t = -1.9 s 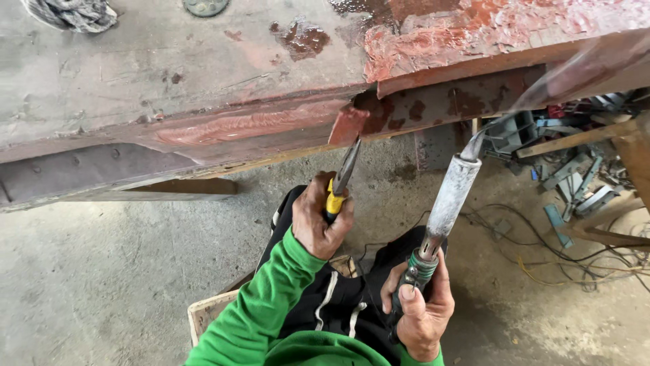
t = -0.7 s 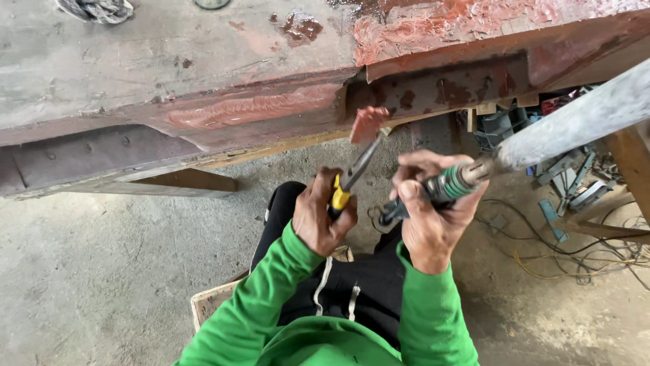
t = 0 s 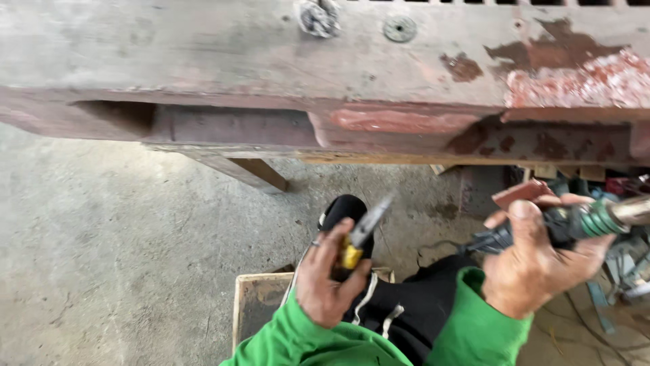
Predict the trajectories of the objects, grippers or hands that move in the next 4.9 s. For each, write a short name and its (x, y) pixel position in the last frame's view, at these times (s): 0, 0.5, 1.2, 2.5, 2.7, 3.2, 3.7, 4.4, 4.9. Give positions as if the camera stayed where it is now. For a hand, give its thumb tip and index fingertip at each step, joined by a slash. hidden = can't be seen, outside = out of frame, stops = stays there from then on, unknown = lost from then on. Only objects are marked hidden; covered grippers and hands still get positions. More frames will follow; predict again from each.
yellow-handled long-nose pliers: (353, 249) (225, 41) (227, 70) stops
green-handled soldering iron: (625, 213) (579, 189) (603, 177) (534, 260) (529, 259) (529, 262) (505, 245) (555, 252) (481, 240)
reddish-brown plastic strip: (520, 193) (464, 188) (486, 201) (498, 144) (507, 140) (501, 139) (501, 140) (496, 156) (504, 142)
left hand: (368, 258)/(346, 215) (246, 55)/outside (466, 217)/(467, 199) (488, 155)/(484, 156) (494, 156)/(488, 157) (488, 151)/(485, 154) (488, 153)/(484, 153) (481, 171)/(478, 167) (486, 154)/(478, 142)
right hand: (520, 200)/(562, 201) (468, 193)/(516, 189) (482, 216)/(527, 208) (480, 291)/(514, 267) (478, 291)/(510, 267) (493, 304)/(521, 274) (487, 293)/(510, 263) (553, 307)/(553, 271) (484, 285)/(487, 252)

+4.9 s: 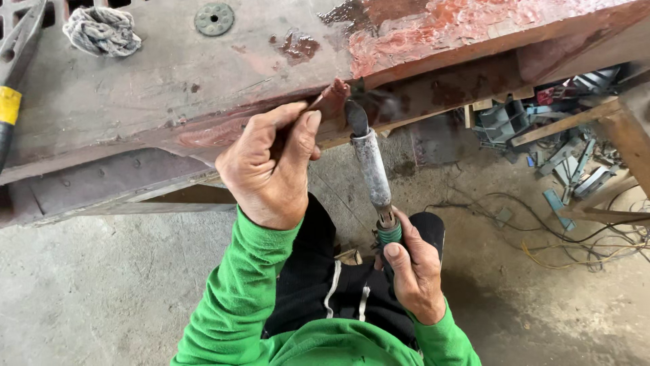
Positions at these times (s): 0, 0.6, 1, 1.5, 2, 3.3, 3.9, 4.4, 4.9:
right hand: (390, 244)/(391, 209) (390, 233)/(396, 198) (390, 231)/(393, 195) (389, 230)/(394, 193) (388, 231)/(393, 195) (388, 241)/(394, 205) (386, 236)/(395, 200) (389, 234)/(394, 199) (388, 239)/(395, 204)

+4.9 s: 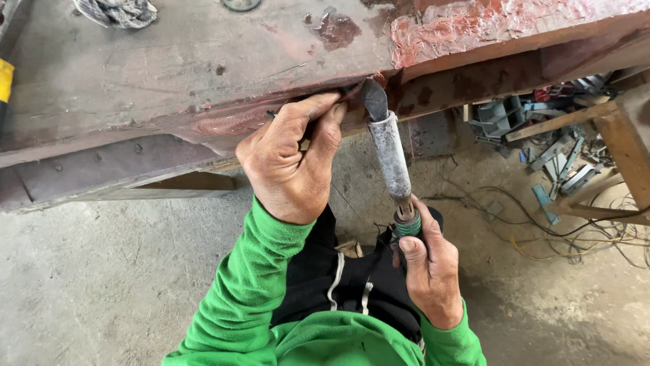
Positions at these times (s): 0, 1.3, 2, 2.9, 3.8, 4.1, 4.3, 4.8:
reddish-brown plastic strip: (352, 93) (369, 86) (367, 90) (369, 92) (367, 91) (360, 94) (356, 95) (352, 93)
left hand: (335, 114)/(329, 96) (347, 106)/(339, 97) (346, 107)/(342, 97) (348, 105)/(344, 95) (345, 108)/(337, 98) (338, 112)/(330, 102) (334, 115)/(325, 103) (332, 115)/(322, 103)

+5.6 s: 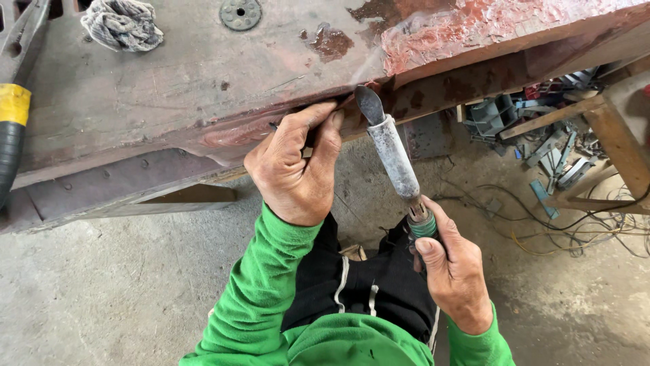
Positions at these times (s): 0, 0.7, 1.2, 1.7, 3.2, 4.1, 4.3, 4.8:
green-handled soldering iron: (408, 190) (404, 191) (404, 191) (403, 190) (401, 183) (402, 194) (401, 191) (392, 181)
reddish-brown plastic strip: (348, 100) (362, 98) (361, 96) (359, 96) (358, 95) (366, 93) stops
left hand: (336, 118)/(326, 104) (341, 120)/(331, 105) (340, 117)/(332, 104) (341, 116)/(332, 103) (343, 115)/(335, 106) (343, 116)/(335, 101) (342, 115)/(335, 103) (345, 114)/(339, 107)
right hand: (421, 235)/(425, 199) (405, 229)/(422, 193) (405, 230)/(422, 192) (406, 230)/(421, 192) (404, 223)/(414, 188) (408, 236)/(420, 198) (406, 227)/(421, 191) (396, 212)/(411, 180)

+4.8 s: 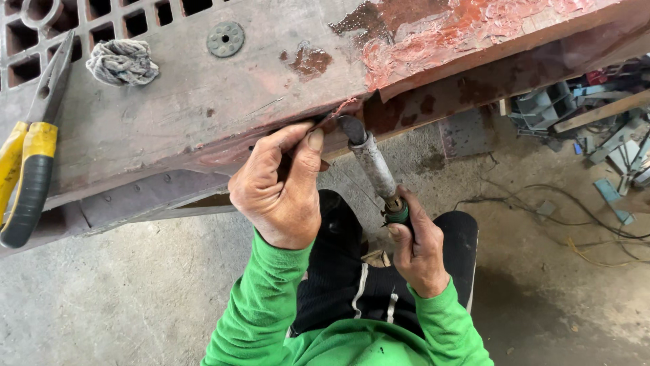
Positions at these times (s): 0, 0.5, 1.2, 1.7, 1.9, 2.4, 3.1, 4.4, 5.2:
green-handled soldering iron: (386, 189) (389, 189) (391, 189) (391, 199) (398, 203) (404, 198) (396, 208) (405, 208) (397, 200)
reddish-brown plastic strip: (334, 113) (337, 115) (335, 116) (331, 118) (334, 116) (328, 118) (322, 115) (334, 124) (330, 127)
left hand: (314, 133)/(307, 126) (316, 135)/(308, 128) (315, 135)/(307, 126) (311, 134)/(302, 127) (313, 136)/(304, 128) (312, 140)/(302, 129) (306, 140)/(297, 127) (314, 141)/(304, 134) (327, 151)/(309, 129)
right hand: (391, 221)/(405, 188) (394, 220)/(405, 187) (395, 219)/(406, 187) (399, 235)/(411, 201) (402, 241)/(409, 205) (412, 240)/(414, 206) (406, 252)/(416, 215) (412, 248)/(416, 211) (402, 238)/(412, 202)

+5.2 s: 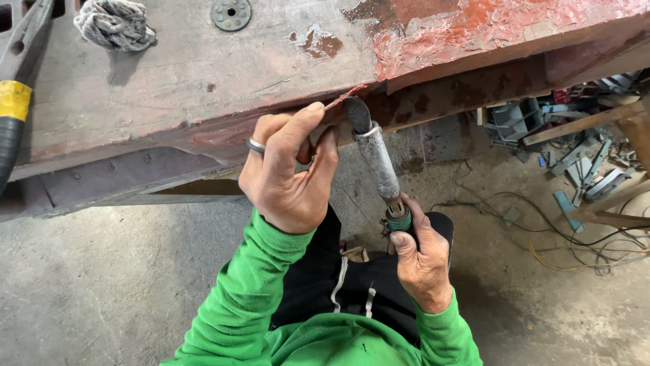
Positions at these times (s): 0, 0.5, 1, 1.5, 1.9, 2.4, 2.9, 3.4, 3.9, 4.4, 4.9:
green-handled soldering iron: (390, 192) (391, 190) (388, 193) (393, 189) (408, 180) (410, 172) (402, 179) (430, 195) (387, 188) (390, 189) (400, 182)
reddish-brown plastic strip: (334, 108) (343, 105) (346, 103) (343, 105) (334, 116) (346, 135) (348, 134) (330, 154) (323, 161) (335, 163) (353, 139)
left hand: (329, 133)/(314, 108) (328, 125)/(325, 105) (325, 116)/(324, 104) (327, 120)/(323, 104) (327, 140)/(305, 120) (347, 155)/(347, 146) (350, 153)/(349, 145) (333, 167)/(331, 157) (328, 178)/(327, 170) (335, 177)/(333, 165) (355, 155)/(352, 141)
right hand: (393, 229)/(404, 195) (395, 229)/(405, 195) (394, 230)/(401, 197) (397, 228)/(409, 194) (408, 218)/(416, 189) (415, 205)/(428, 176) (404, 212)/(419, 182) (422, 233)/(429, 197) (389, 221)/(397, 191) (386, 221)/(392, 190) (402, 216)/(408, 185)

